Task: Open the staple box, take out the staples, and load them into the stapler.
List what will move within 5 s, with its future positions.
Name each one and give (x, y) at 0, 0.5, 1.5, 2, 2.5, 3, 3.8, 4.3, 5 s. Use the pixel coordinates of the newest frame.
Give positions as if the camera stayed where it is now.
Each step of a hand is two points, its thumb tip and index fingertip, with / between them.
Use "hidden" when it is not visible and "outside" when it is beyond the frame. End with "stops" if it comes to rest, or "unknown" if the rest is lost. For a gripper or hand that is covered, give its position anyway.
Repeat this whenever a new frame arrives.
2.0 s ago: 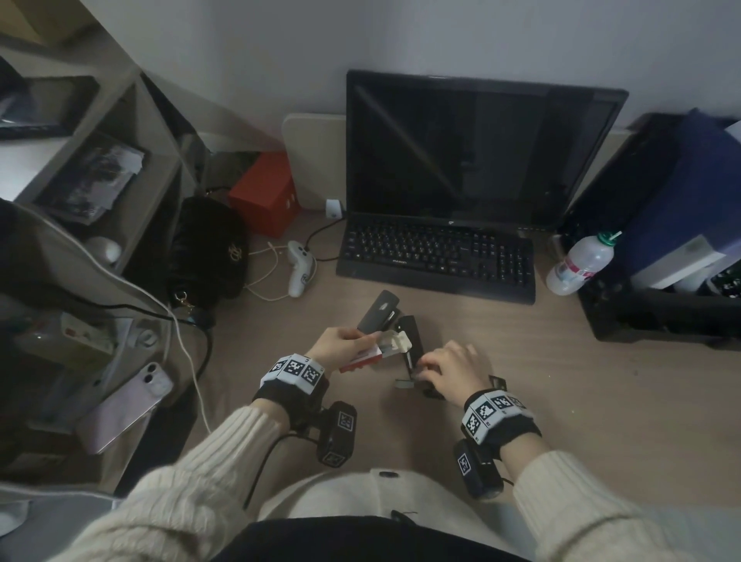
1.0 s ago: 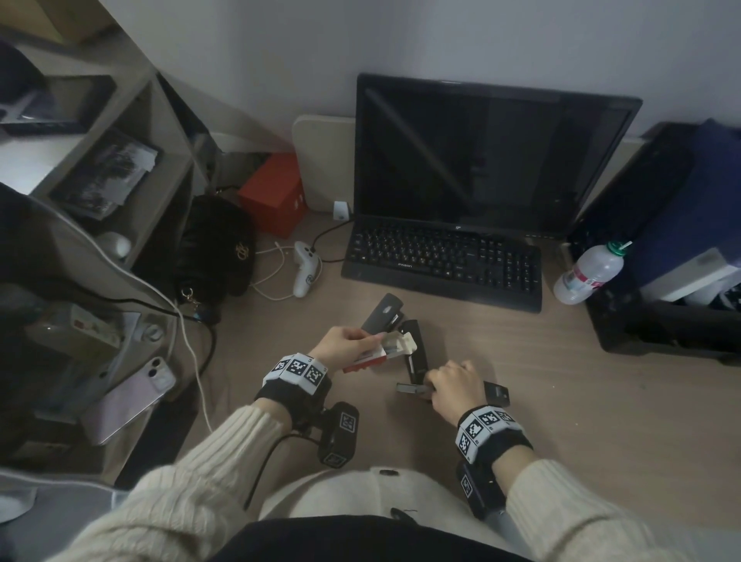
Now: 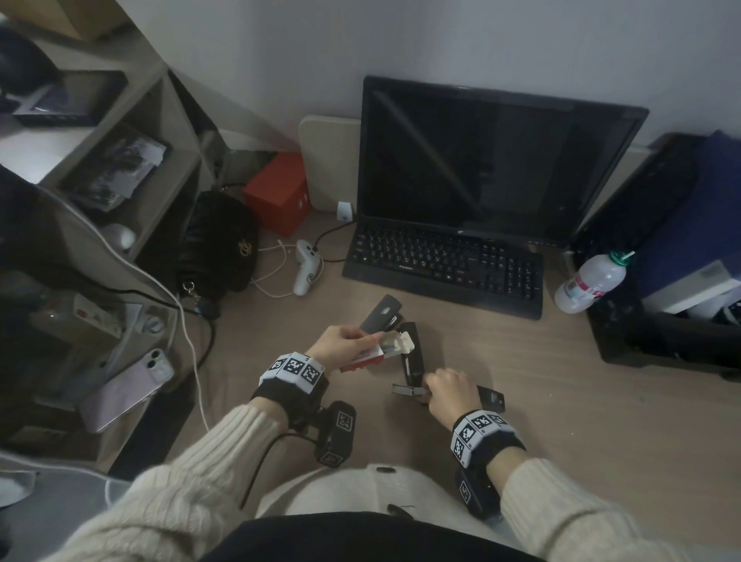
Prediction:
red and white staple box: (382, 350) (382, 351) (389, 355) (403, 355) (442, 333) (443, 327) (484, 331) (478, 349) (478, 349)
large black stapler: (426, 394) (426, 394) (426, 394) (426, 394) (426, 394) (426, 394) (426, 394) (444, 395) (454, 368)
left hand: (384, 332)/(378, 346) (383, 331)/(378, 345) (387, 333)/(379, 348) (400, 334)/(391, 348) (418, 318)/(411, 336) (427, 299)/(420, 327) (410, 303)/(411, 317) (399, 338)/(401, 344) (407, 320)/(406, 334)
right hand: (434, 385)/(428, 381) (434, 388)/(428, 384) (427, 392)/(415, 389) (420, 390)/(410, 384) (440, 350)/(435, 315) (438, 341)/(434, 316) (468, 351)/(480, 328) (451, 418)/(452, 392) (439, 361)/(455, 370)

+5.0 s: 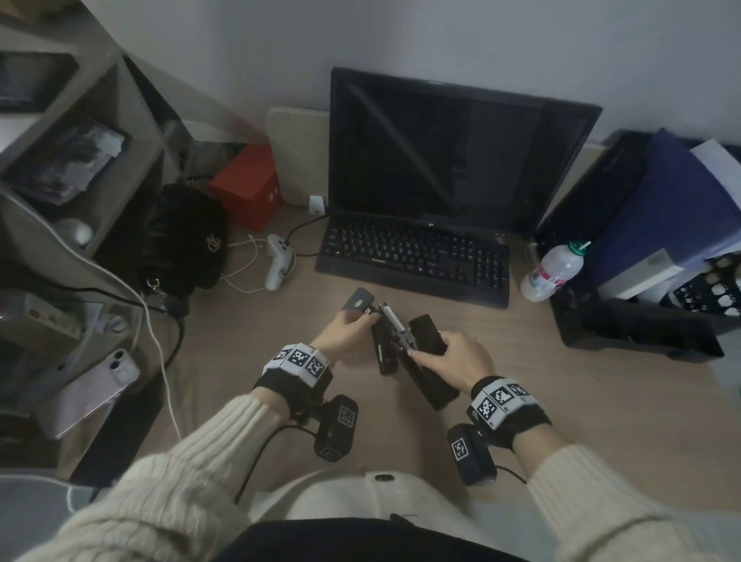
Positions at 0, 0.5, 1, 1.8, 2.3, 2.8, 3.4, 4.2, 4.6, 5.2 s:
large black stapler: (425, 357) (404, 323) (401, 289) (396, 288) (393, 283) (395, 277) (398, 284) stops
left hand: (379, 311)/(377, 325) (433, 339)/(404, 296) (403, 324)/(408, 302) (410, 294)/(404, 278) (400, 290)/(396, 275) (402, 277)/(397, 262) (409, 276)/(403, 278) (407, 273)/(402, 273) (408, 271)/(401, 272) (410, 269)/(391, 268)
right hand: (410, 351)/(426, 359) (395, 289)/(415, 329) (431, 269)/(443, 264) (426, 275)/(416, 288) (426, 269)/(443, 255) (396, 297)/(433, 261) (396, 307)/(431, 271) (407, 303)/(429, 274) (406, 305)/(429, 273) (401, 305)/(422, 280)

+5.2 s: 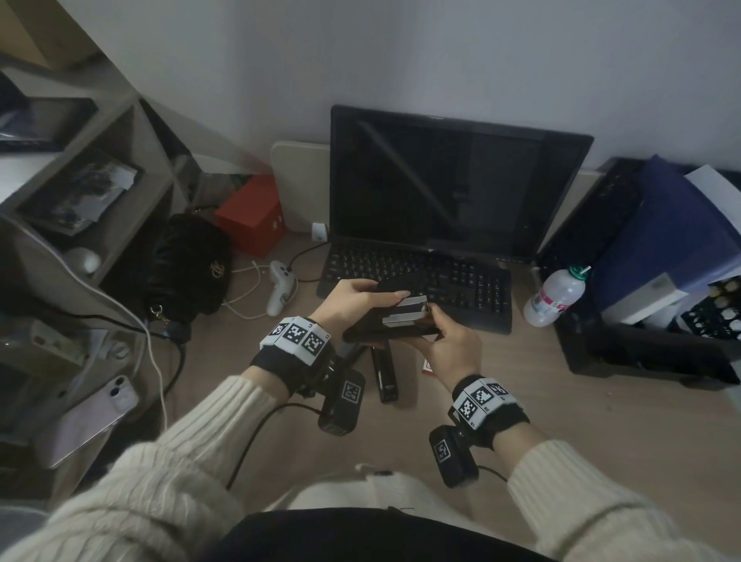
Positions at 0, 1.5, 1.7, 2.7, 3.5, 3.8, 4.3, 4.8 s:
large black stapler: (394, 315) (408, 288) (408, 287) (405, 287) (398, 288) (384, 289) (379, 282) (381, 275)
left hand: (407, 296)/(388, 295) (411, 301)/(401, 268) (412, 299)/(402, 267) (405, 296)/(398, 262) (396, 297)/(391, 266) (381, 297)/(374, 266) (374, 290)/(368, 262) (383, 284)/(372, 253)
right hand: (399, 332)/(420, 306) (419, 315)/(432, 291) (420, 315)/(434, 287) (417, 315)/(438, 282) (407, 319)/(425, 289) (396, 318)/(413, 289) (388, 309)/(407, 279) (398, 303)/(408, 270)

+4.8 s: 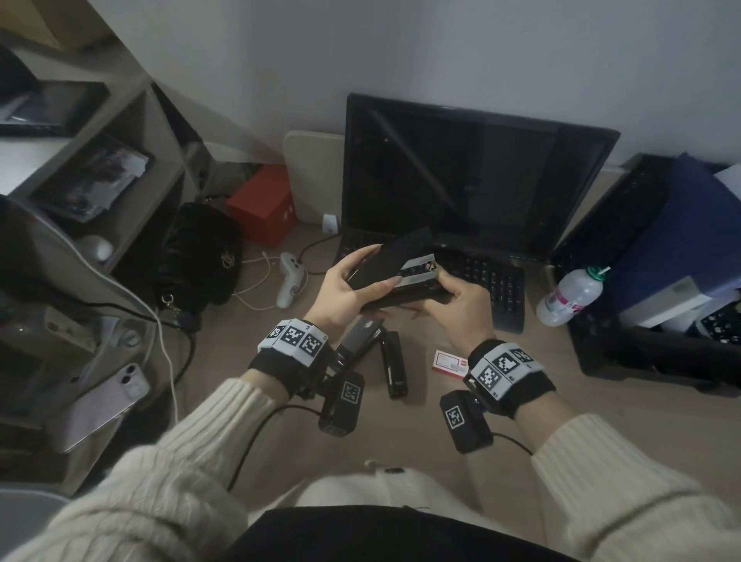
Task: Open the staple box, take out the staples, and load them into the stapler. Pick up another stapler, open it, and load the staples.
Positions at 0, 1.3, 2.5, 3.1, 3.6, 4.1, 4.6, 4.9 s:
large black stapler: (396, 271) (431, 313) (454, 331) (453, 325) (465, 332) stops
slim black stapler: (395, 365) (395, 365) (403, 356) (404, 361) (412, 358) (411, 387) (398, 404) (396, 406)
left hand: (398, 281)/(387, 248) (439, 332)/(442, 299) (406, 335)/(397, 340) (399, 358)/(395, 338) (403, 358)/(407, 340) (379, 379)/(385, 370) (361, 402)/(360, 400) (361, 406)/(350, 402)
right hand: (412, 300)/(423, 266) (439, 327)/(435, 297) (461, 330)/(468, 316) (451, 324)/(461, 300) (432, 372)/(424, 347) (422, 390)/(425, 379) (431, 421)/(434, 408) (428, 420)/(432, 405)

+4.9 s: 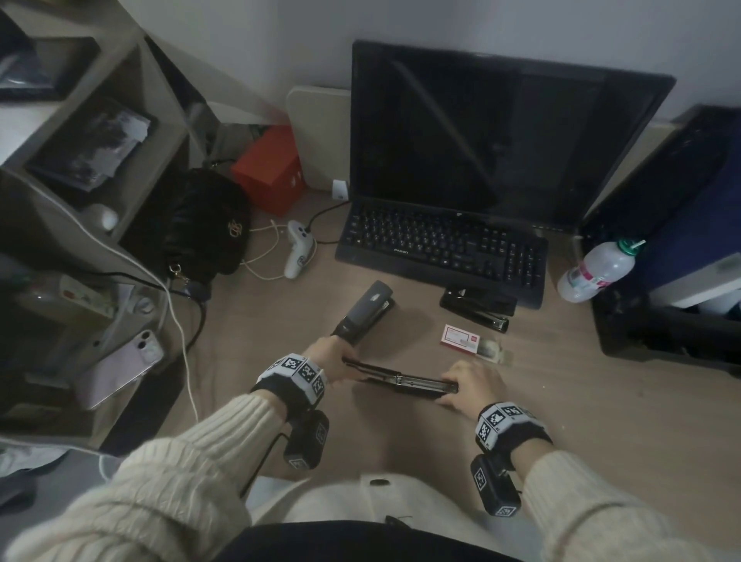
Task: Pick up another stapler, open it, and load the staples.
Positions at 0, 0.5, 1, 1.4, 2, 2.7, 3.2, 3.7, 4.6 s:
silver strip of staples: hidden hidden hidden hidden hidden hidden (489, 348) (446, 354) (413, 357)
left hand: (365, 379)/(354, 374) (365, 364)/(332, 379) (359, 363)/(329, 383) (354, 370)/(324, 397) (364, 359)/(357, 373) (381, 344)/(376, 367) (379, 357)/(375, 359) (415, 337)/(407, 352) (412, 355)/(403, 376)
right hand: (433, 394)/(438, 379) (428, 389)/(434, 379) (427, 391)/(434, 378) (428, 391)/(435, 378) (482, 350)/(485, 344) (488, 350)/(487, 341) (494, 348)/(489, 346) (448, 359)/(448, 354) (414, 364)/(411, 359)

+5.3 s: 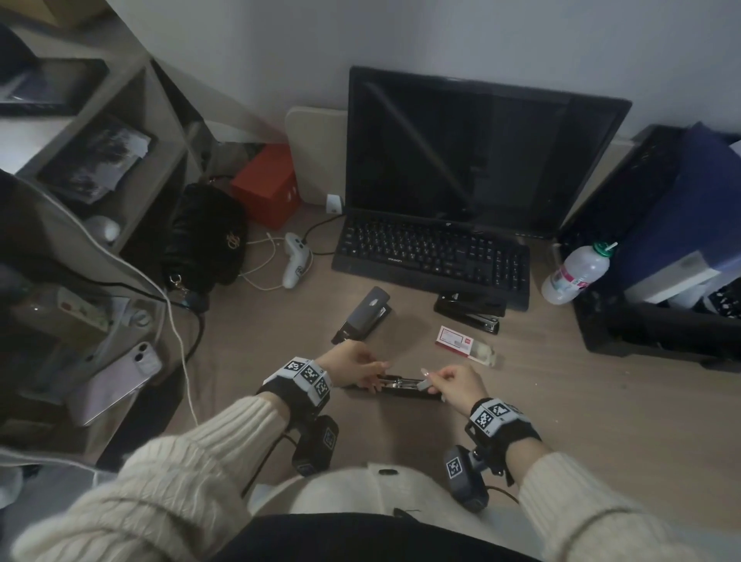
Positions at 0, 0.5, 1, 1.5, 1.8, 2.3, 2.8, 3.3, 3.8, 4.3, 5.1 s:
slim black stapler: (401, 387) (389, 385) (385, 384) (382, 384) (382, 385) (383, 384) (383, 384) (382, 385) (383, 385) (388, 385) (404, 387)
silver strip of staples: (425, 382) (416, 383) (418, 383) (416, 383) (416, 384) (416, 384) (415, 384) (415, 383) (419, 385) (421, 384) (409, 360)
left hand: (390, 363)/(379, 376) (373, 367)/(360, 382) (368, 367)/(358, 382) (365, 364)/(355, 380) (366, 364)/(355, 380) (366, 363)/(355, 379) (365, 363)/(356, 380) (359, 365)/(352, 379) (360, 364)/(350, 379) (368, 364)/(357, 381) (412, 348)/(402, 378)
right hand: (422, 369)/(427, 386) (421, 370)/(421, 389) (422, 374)/(425, 394) (420, 372)/(424, 397) (421, 374)/(428, 400) (418, 375)/(428, 400) (417, 372)/(429, 398) (417, 374)/(431, 397) (422, 370)/(433, 394) (428, 367)/(430, 395) (405, 369)/(410, 351)

